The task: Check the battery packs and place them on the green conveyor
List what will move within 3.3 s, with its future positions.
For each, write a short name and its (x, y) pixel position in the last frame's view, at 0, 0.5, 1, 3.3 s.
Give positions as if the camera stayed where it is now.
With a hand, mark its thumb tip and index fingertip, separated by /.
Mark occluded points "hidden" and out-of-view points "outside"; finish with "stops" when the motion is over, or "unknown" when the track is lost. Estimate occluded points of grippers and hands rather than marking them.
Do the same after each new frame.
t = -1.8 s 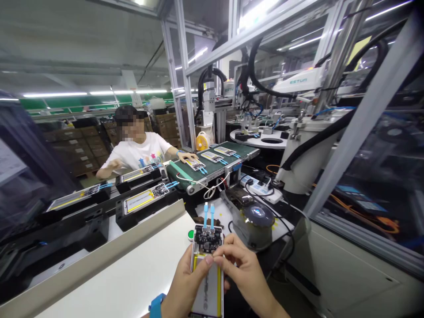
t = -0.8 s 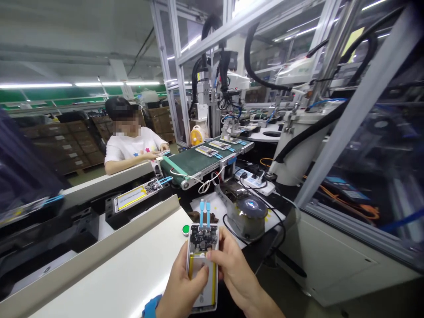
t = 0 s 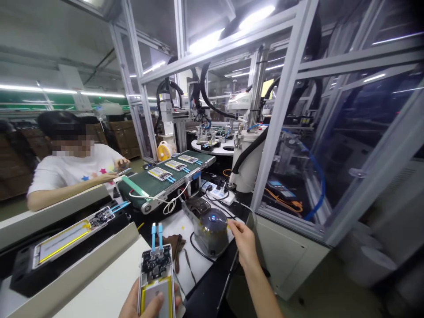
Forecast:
battery pack with black circuit board: (155, 303) (154, 301) (153, 301) outside
small piece of yellow tape: (228, 225) (172, 267) (153, 287) hidden
right hand: (228, 221)/(227, 222) (180, 262)/(179, 263) (162, 283)/(159, 288) unknown

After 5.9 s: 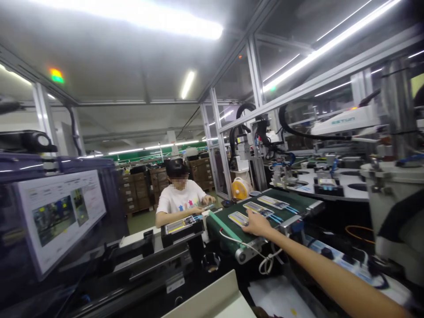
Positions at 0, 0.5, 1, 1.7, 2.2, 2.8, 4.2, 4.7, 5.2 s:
battery pack with black circuit board: (242, 221) outside outside outside outside outside outside outside outside
right hand: (243, 220)/(246, 214) outside outside outside outside outside outside outside outside

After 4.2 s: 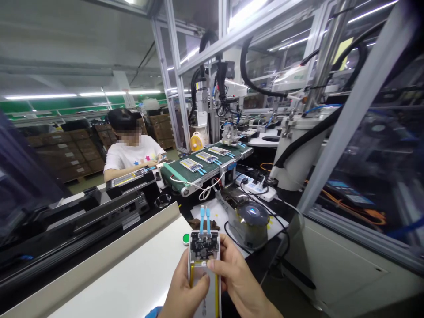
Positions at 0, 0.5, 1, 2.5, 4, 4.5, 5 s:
battery pack with black circuit board: (205, 273) (203, 268) (202, 263) (203, 272) hidden hidden (140, 255)
battery pack with blue circuit board: (207, 157) (207, 157) (207, 157) (207, 157) (207, 157) (185, 164) (183, 164)
small piece of yellow tape: hidden (275, 221) (267, 219) (202, 258) hidden hidden hidden
right hand: (208, 261)/(209, 239) (278, 220)/(275, 220) (266, 220)/(267, 221) (213, 255)/(207, 241) unknown

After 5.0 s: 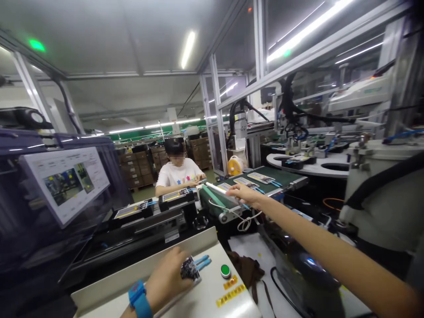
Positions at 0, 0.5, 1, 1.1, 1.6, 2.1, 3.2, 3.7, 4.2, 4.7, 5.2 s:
battery pack with black circuit board: (180, 273) (173, 285) stops
battery pack with blue circuit board: (224, 192) (246, 289) (244, 295) (243, 295) (251, 306) (249, 312) (249, 314) (249, 306) (248, 298) (247, 304) (245, 302)
small piece of yellow tape: hidden hidden hidden hidden hidden hidden hidden (355, 288) (341, 282) (247, 294) (245, 295)
left hand: (200, 282)/(193, 264) (248, 305)/(261, 292) (257, 302)/(247, 281) (255, 299)/(247, 282) (262, 312)/(254, 291) (258, 305)/(252, 292) (258, 313)/(248, 287) unknown
right hand: (225, 192)/(227, 192) (281, 286)/(258, 251) (267, 280)/(266, 286) (275, 282)/(274, 290) (263, 294)/(261, 295) (265, 310)/(258, 308) (256, 300)/(262, 295) (353, 290)/(350, 289) (345, 282)/(346, 284) (255, 297)/(251, 298) (253, 297)/(249, 297)

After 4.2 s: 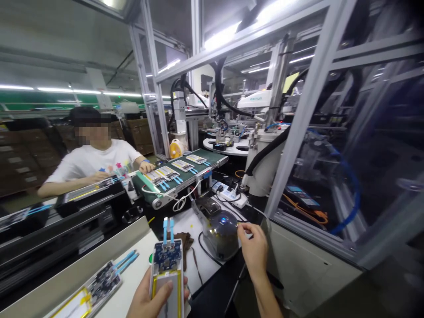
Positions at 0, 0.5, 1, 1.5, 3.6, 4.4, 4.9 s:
battery pack with blue circuit board: (168, 279) (161, 290) (160, 289) (160, 289) (63, 315) outside outside
battery pack with black circuit board: (182, 164) (182, 164) (182, 164) (182, 164) (182, 164) (169, 168) (157, 185)
small piece of yellow tape: (238, 225) (169, 273) (167, 275) (165, 273) hidden hidden hidden
left hand: (175, 273)/(168, 264) (173, 271)/(171, 257) (172, 273)/(172, 257) (167, 268)/(170, 260) outside/(80, 277) unknown
right hand: (239, 225)/(240, 225) (175, 273)/(172, 275) (174, 272)/(171, 275) (185, 259)/(184, 242) (171, 248)/(169, 255) (171, 171)/(174, 167) (176, 191)/(176, 183)

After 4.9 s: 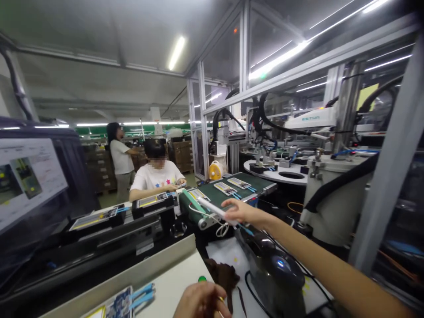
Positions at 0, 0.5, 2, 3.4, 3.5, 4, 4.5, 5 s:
battery pack with black circuit board: (213, 208) (212, 308) (209, 288) (219, 301) (226, 301) (222, 299) (219, 298) (215, 296)
small piece of yellow tape: hidden hidden hidden hidden hidden (313, 283) (303, 278) (222, 299)
left hand: (212, 275)/(224, 295) (219, 298)/(224, 291) (223, 301)/(217, 286) (219, 306)/(211, 286) (219, 306)/(209, 285) unknown
right hand: (224, 217)/(222, 207) (245, 275)/(235, 259) (230, 298)/(221, 290) (218, 292)/(229, 290) (222, 298)/(229, 290) (319, 284)/(314, 285) (308, 279)/(309, 281) (230, 298)/(228, 301)

